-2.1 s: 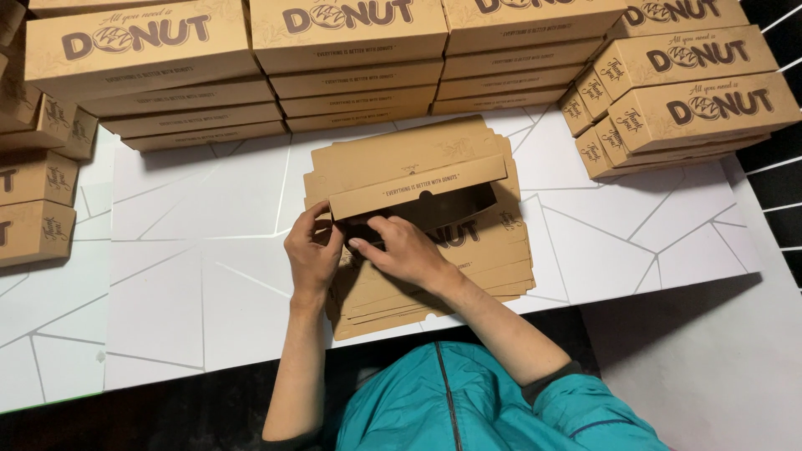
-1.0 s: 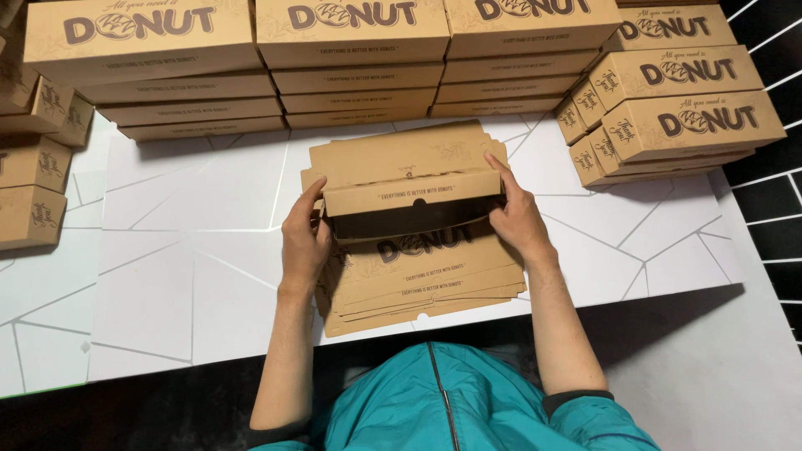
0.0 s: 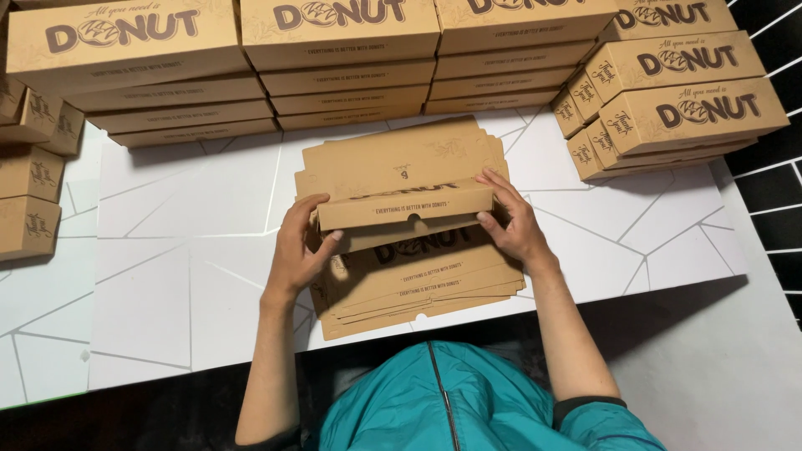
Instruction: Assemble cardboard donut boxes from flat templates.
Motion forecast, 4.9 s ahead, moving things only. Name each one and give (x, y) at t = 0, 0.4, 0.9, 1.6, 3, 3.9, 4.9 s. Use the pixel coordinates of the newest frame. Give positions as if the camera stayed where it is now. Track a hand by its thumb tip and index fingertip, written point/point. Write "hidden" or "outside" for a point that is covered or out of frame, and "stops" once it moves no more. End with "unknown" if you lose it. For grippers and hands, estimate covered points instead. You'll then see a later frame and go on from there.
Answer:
left hand: (341, 232)/(329, 194) (339, 228)/(318, 181) (336, 237)/(331, 193) (326, 236)/(326, 190) (337, 240)/(333, 202) (336, 241)/(337, 217) (358, 242)/(375, 204)
right hand: (477, 215)/(478, 179) (486, 188)/(481, 179) (496, 192)/(484, 180) (488, 194)/(475, 173) (494, 202)/(497, 195) (497, 204)/(509, 175) (472, 215)/(469, 183)

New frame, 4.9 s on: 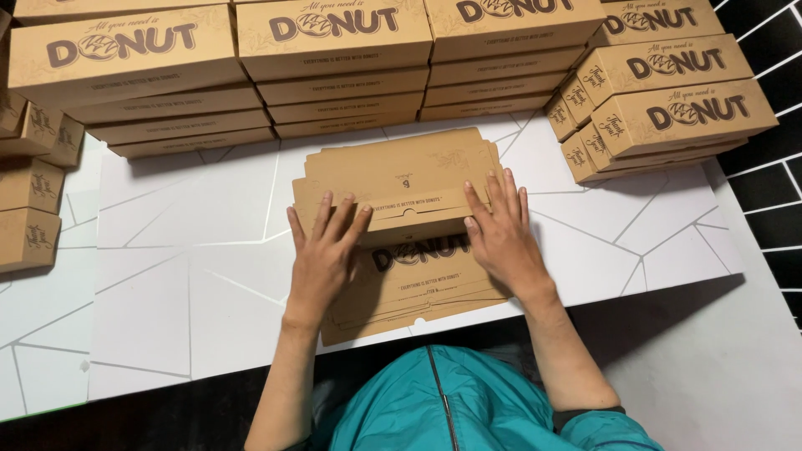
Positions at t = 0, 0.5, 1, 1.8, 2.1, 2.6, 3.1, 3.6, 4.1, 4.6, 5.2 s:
brown cardboard donut box: (411, 217) (412, 223) (442, 216) (414, 225) (372, 226) (392, 220) (409, 223) (413, 216) (429, 189) (394, 222) (402, 230)
left hand: (356, 246)/(373, 208) (368, 245)/(365, 210) (373, 250)/(366, 215) (401, 251)/(404, 227) (357, 246)/(330, 229) (332, 243)/(300, 229) (360, 244)/(342, 211) (356, 246)/(334, 219) (373, 244)/(374, 216) (258, 245)/(330, 207) (347, 254)/(313, 207)
right hand: (468, 217)/(465, 185) (444, 236)/(462, 197) (500, 221)/(528, 192) (424, 254)/(429, 236) (412, 257)/(420, 221) (457, 230)/(463, 190) (459, 234)/(488, 186) (489, 233)/(501, 193) (416, 266)/(438, 219) (461, 241)/(440, 223) (421, 272)/(418, 248)

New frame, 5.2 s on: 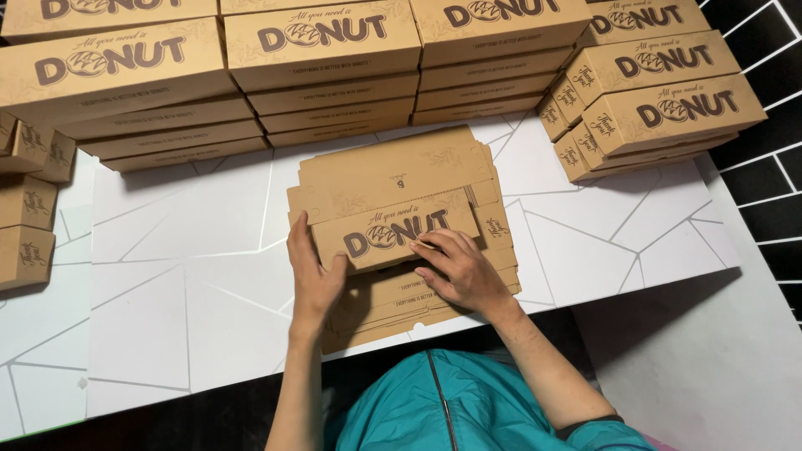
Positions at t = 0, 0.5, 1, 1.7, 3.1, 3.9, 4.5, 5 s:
brown cardboard donut box: (393, 232) (399, 226) (396, 226) (413, 218) (660, 2) outside stops
flat cardboard donut box template: (397, 195) (397, 195) (397, 195) (397, 195) (397, 195) (397, 195) (397, 195) (434, 215)
left hand: (340, 257)/(305, 212) (369, 251)/(363, 219) (331, 249)/(315, 227) (279, 241)/(263, 214) (262, 259)/(233, 231) (268, 258)/(239, 230) (370, 324)/(356, 252) (373, 290)/(320, 230)
right hand: (415, 272)/(411, 249) (397, 264)/(394, 225) (451, 226)/(476, 191) (476, 211)/(488, 187) outside/(767, 3) (600, 99)/(610, 74) (464, 307)/(463, 252) (472, 256)/(508, 210)

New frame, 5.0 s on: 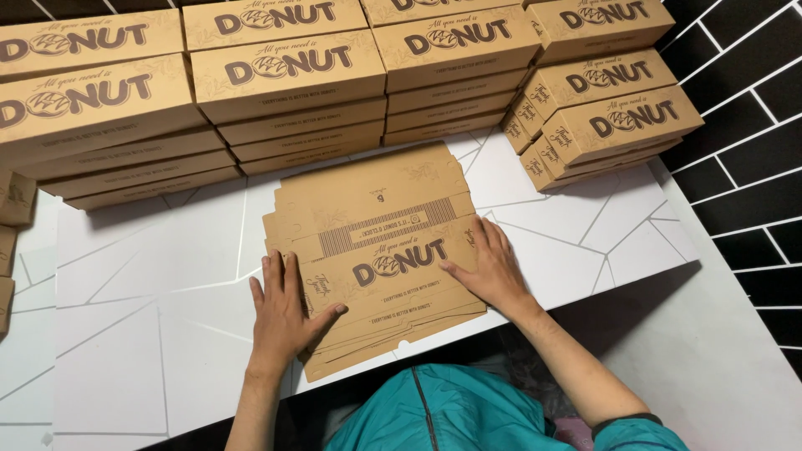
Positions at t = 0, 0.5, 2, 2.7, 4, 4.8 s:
flat cardboard donut box template: (383, 229) (385, 229) (401, 240) (389, 266) (370, 260) (364, 261)
left hand: (348, 306)/(292, 252) (347, 309)/(292, 254) (308, 315)/(328, 296) (316, 342)/(311, 330) (306, 239)/(293, 209) (338, 232)/(332, 181)
right hand: (441, 266)/(473, 219) (479, 227)/(488, 199) (481, 257)/(486, 238) (475, 278)/(473, 259) (439, 221)/(439, 186) (403, 228)/(395, 207)

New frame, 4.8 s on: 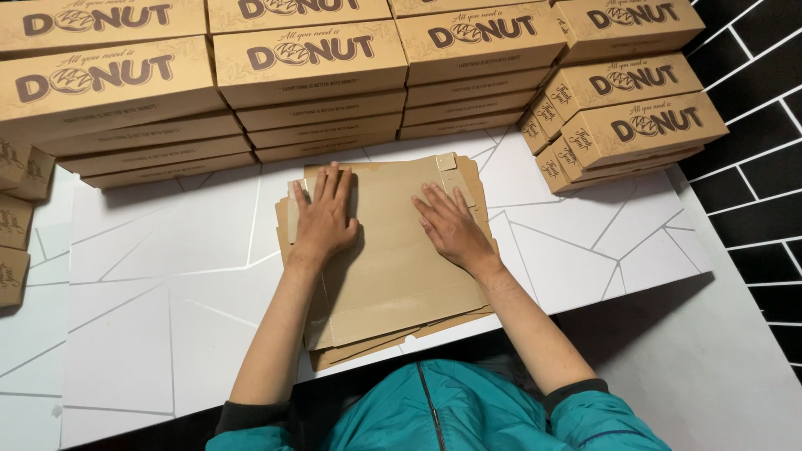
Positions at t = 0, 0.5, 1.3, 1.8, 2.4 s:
left hand: (353, 222)/(350, 170) (374, 202)/(354, 171) (391, 214)/(368, 190) (359, 213)/(360, 187) (343, 207)/(342, 183)
right hand: (419, 221)/(412, 200) (413, 228)/(409, 204) (405, 218)/(406, 192) (409, 197)/(412, 173) (404, 200)/(403, 176)

